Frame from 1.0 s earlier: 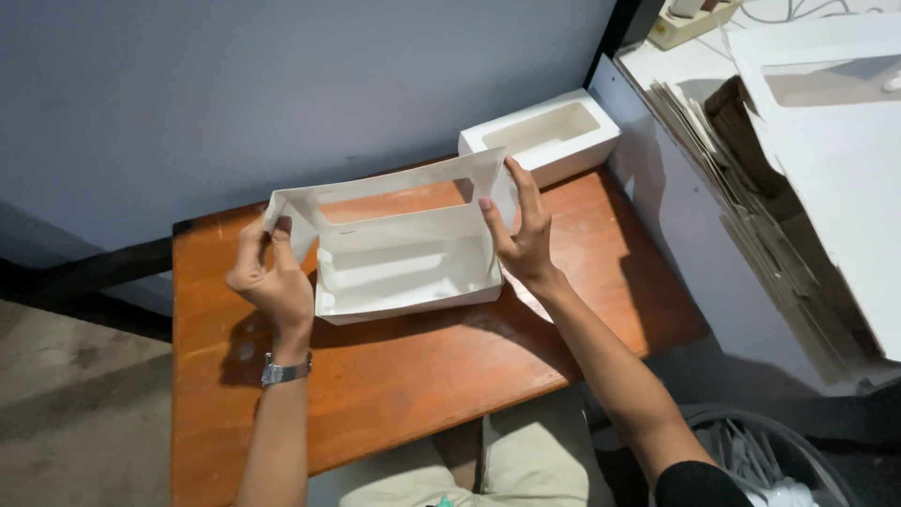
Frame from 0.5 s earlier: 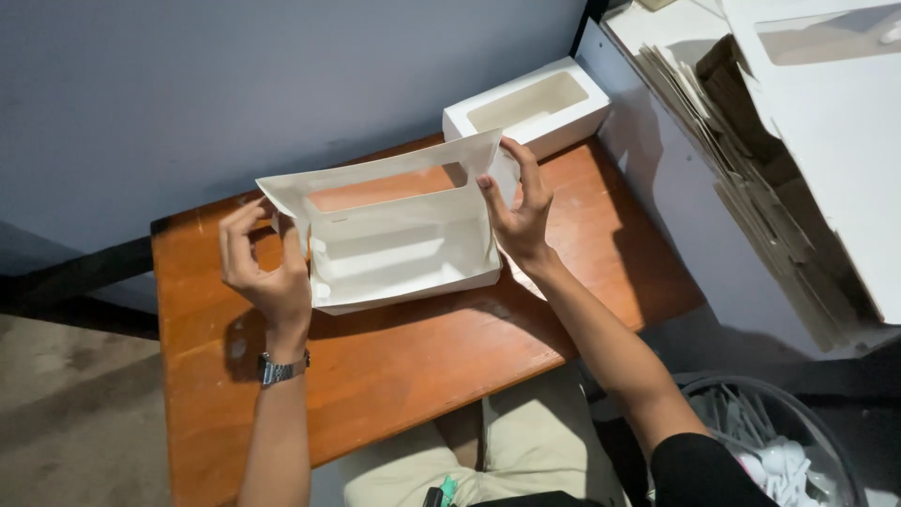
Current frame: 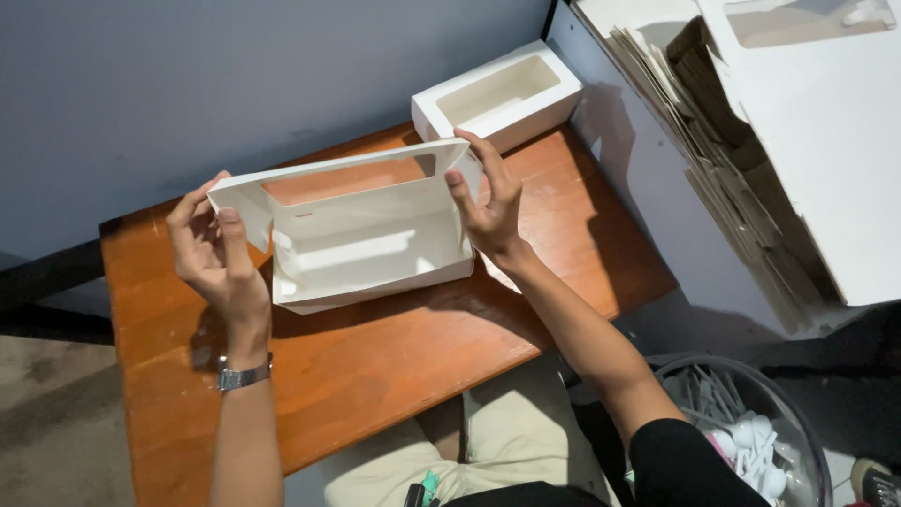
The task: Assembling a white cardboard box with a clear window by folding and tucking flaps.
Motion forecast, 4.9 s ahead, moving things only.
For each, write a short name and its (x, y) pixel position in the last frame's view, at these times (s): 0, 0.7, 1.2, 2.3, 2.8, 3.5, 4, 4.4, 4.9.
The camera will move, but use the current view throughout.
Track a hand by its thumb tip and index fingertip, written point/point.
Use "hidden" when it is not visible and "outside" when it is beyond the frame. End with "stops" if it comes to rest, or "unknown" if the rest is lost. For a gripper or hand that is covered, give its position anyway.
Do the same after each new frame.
white cardboard box with clear window: (359, 225) (324, 229) (278, 256) (266, 266) (271, 262) (274, 262) (271, 264) (268, 260) (265, 259)
left hand: (229, 208)/(214, 187) (288, 225)/(253, 233) (387, 259)/(373, 239) (370, 257)/(365, 245) (373, 261)/(367, 255) (364, 256)/(370, 244) (371, 260)/(371, 249) (359, 255)/(365, 241) (368, 253)/(369, 238)
right hand: (447, 172)/(460, 134) (428, 197)/(433, 177) (384, 250)/(394, 228) (403, 240)/(390, 231) (400, 245)/(389, 236) (403, 248)/(393, 242) (399, 251)/(391, 247) (397, 248)/(400, 238) (395, 242)/(396, 239)

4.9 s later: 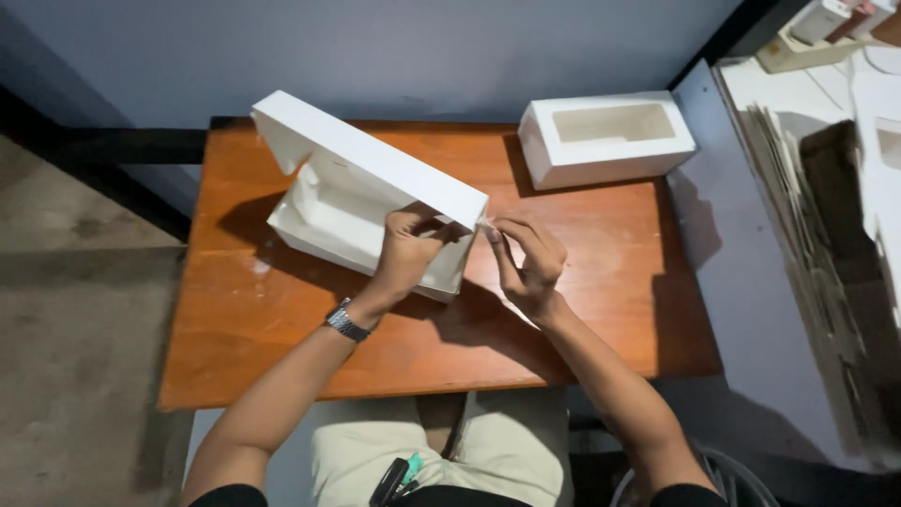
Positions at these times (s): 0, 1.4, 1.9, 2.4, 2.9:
white cardboard box with clear window: (370, 197) (378, 203) (378, 211) (394, 161) (353, 199)
left hand: (456, 228)/(464, 214) (477, 234)/(478, 226) (323, 103)/(291, 85) (407, 86)/(399, 27) (433, 244)/(454, 214)
right hand: (493, 226)/(496, 223) (484, 229)/(493, 223) (461, 256)/(471, 212) (468, 243)/(463, 228) (498, 206)/(469, 192)

